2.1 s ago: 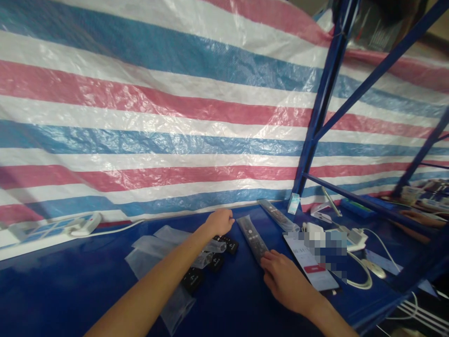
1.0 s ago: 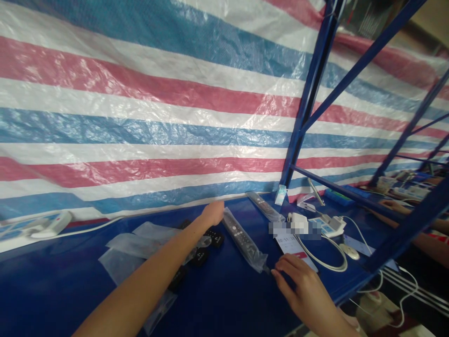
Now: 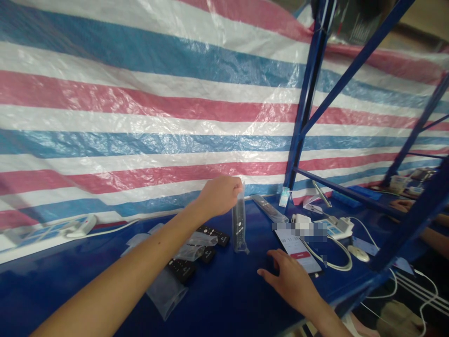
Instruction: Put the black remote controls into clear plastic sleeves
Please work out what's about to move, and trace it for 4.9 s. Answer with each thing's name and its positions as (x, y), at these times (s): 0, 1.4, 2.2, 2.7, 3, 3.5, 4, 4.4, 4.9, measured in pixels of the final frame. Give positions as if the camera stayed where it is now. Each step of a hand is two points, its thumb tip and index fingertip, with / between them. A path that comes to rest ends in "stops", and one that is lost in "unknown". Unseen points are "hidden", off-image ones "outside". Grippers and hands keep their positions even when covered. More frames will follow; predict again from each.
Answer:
black remote control: (239, 225) (237, 222) (228, 223) stops
black remote control: (269, 211) (269, 211) (263, 206) (250, 224) (254, 233) (257, 237) (258, 227) (257, 228) (262, 229)
clear plastic sleeve: (239, 222) hidden (199, 229) (185, 223) stops
clear plastic sleeve: (269, 212) (269, 212) (263, 206) (250, 224) (255, 235) (260, 242) (261, 232) (258, 224) (259, 192)
right hand: (262, 267)/(265, 256) (246, 237)/(252, 240) (271, 217)/(269, 217) (257, 245)/(254, 247) (268, 260)/(264, 261) (279, 270)/(276, 271) (287, 272)/(286, 273) (277, 272)/(279, 265) (264, 254)/(268, 242)

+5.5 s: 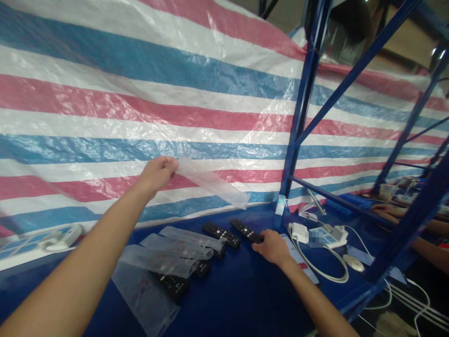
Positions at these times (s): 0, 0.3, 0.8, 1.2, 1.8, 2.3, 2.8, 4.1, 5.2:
black remote control: (246, 231) (240, 226) (242, 228) (282, 251) (284, 278) (286, 306) (272, 288) (260, 250) (255, 210)
clear plastic sleeve: (212, 183) (215, 226) (206, 228) (247, 233) (253, 237) (248, 236) (255, 238) (260, 252) (255, 210)
left hand: (179, 164)/(179, 170) (188, 209)/(188, 215) (243, 235)/(236, 234) (259, 264)/(261, 264) (257, 260)/(259, 269) (263, 273)/(268, 276) (262, 274)/(269, 276) (254, 322)/(257, 329) (252, 306)/(253, 310)
right hand: (255, 244)/(259, 244) (249, 237)/(253, 234) (249, 240)/(256, 237) (291, 267)/(300, 270) unknown

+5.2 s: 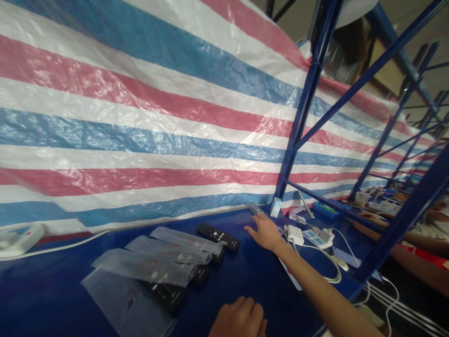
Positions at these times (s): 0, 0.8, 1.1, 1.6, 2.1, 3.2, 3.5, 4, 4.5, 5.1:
black remote control: (218, 237) (250, 250) (273, 266) (286, 314) (278, 321) (258, 285) (252, 277) (248, 262) (240, 249) (247, 217)
black remote control: (255, 212) (266, 221) stops
clear plastic sleeve: (186, 242) (228, 237) (237, 239) (237, 239) (234, 240) (237, 246) (242, 248) (248, 263) (240, 248) (247, 217)
clear plastic sleeve: (255, 212) (267, 222) stops
left hand: (255, 312)/(256, 316) (241, 260)/(246, 261) (242, 269)/(248, 273) (242, 266)/(244, 271) (239, 272)/(246, 272) (251, 285)/(258, 285) (251, 288)/(260, 288) (258, 313)/(258, 313) (243, 328)/(245, 334) (244, 333)/(243, 336)
right hand: (247, 227)/(251, 220) (261, 267)/(266, 261) (286, 285)/(292, 284) outside outside (266, 317)/(269, 297) (272, 314)/(286, 318) (274, 293)/(270, 287) (241, 256)/(247, 252) (246, 220)/(251, 216)

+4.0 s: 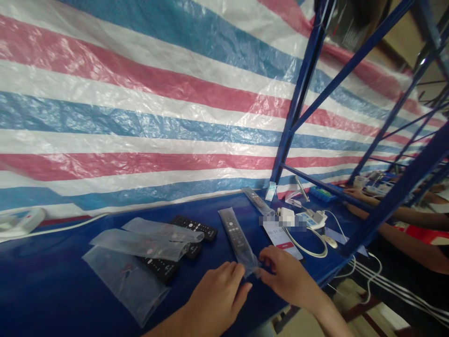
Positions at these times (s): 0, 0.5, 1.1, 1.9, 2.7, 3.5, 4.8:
black remote control: (237, 240) (232, 228) (241, 200) (245, 206) stops
black remote control: (195, 227) (195, 227) (195, 227) (207, 228) (250, 280) (226, 256) (207, 228)
clear plastic sleeve: (238, 241) (231, 227) (241, 200) (246, 206) stops
clear plastic sleeve: (163, 230) (163, 230) (163, 230) (167, 224) (206, 220) (206, 225) (206, 227)
left hand: (244, 282)/(244, 282) (231, 294)/(232, 299) (232, 298)/(231, 300) (197, 241)/(207, 240) (213, 243)/(215, 249) (218, 264)/(230, 260) (245, 312)/(243, 305)
right hand: (260, 265)/(258, 261) (232, 235)/(238, 231) (239, 202)/(244, 199) (218, 243)/(226, 236) (272, 315)/(274, 309) (232, 279)/(243, 273) (211, 240)/(220, 234)

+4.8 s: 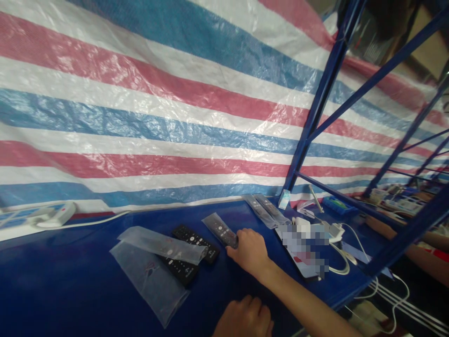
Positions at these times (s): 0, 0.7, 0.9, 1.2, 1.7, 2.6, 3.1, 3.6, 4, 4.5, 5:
black remote control: (224, 233) (245, 210) (249, 215) stops
black remote control: (196, 244) (196, 244) (196, 244) (196, 243) (255, 244) (244, 284) (229, 267) (210, 244) (209, 246) (218, 224) (231, 209)
clear plastic sleeve: (222, 231) (245, 210) (250, 216) stops
clear plastic sleeve: (163, 244) (163, 244) (152, 243) (157, 240) (211, 229) (204, 226) (205, 228) (207, 240) (209, 246) (217, 222) (232, 209)
left hand: (264, 325)/(261, 318) (250, 288)/(247, 291) (208, 252)/(205, 251) (193, 258)/(200, 258) (217, 254)/(221, 259) (222, 258)/(227, 263) (219, 258)/(224, 261) (227, 270)/(233, 274) (221, 320)/(223, 329) (224, 317)/(222, 325) (226, 314)/(221, 322)
right hand: (228, 245)/(236, 240) (235, 227)/(240, 221) (214, 264)/(223, 248) (209, 256)/(218, 250) (265, 262)/(273, 265) (248, 302)/(256, 300) (243, 287)/(253, 285) (235, 258)/(234, 260) (224, 248)/(232, 248) (223, 233)/(231, 230) (227, 224)/(234, 218)

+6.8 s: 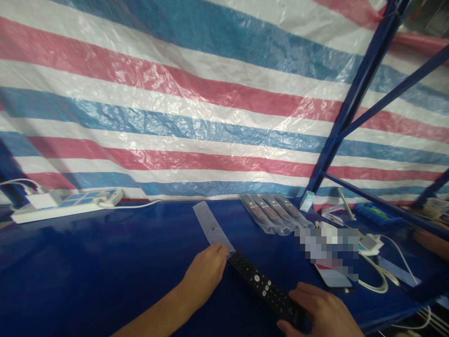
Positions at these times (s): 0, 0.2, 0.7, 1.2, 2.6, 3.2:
black remote control: (265, 288) (259, 289) (232, 260) (219, 243) (240, 212) (240, 210)
clear plastic sleeve: (213, 227) (213, 226) (211, 230) (215, 240) (239, 213) (239, 210)
left hand: (224, 254)/(226, 259) (223, 255)/(228, 260) (227, 263)/(234, 267) (233, 268)/(239, 276) (251, 311)/(241, 313) (254, 315)/(239, 309)
right hand: (283, 322)/(284, 309) (273, 315)/(275, 307) (238, 286)/(243, 273) (240, 261)/(243, 265) (242, 226)/(248, 227) (240, 219)/(247, 213)

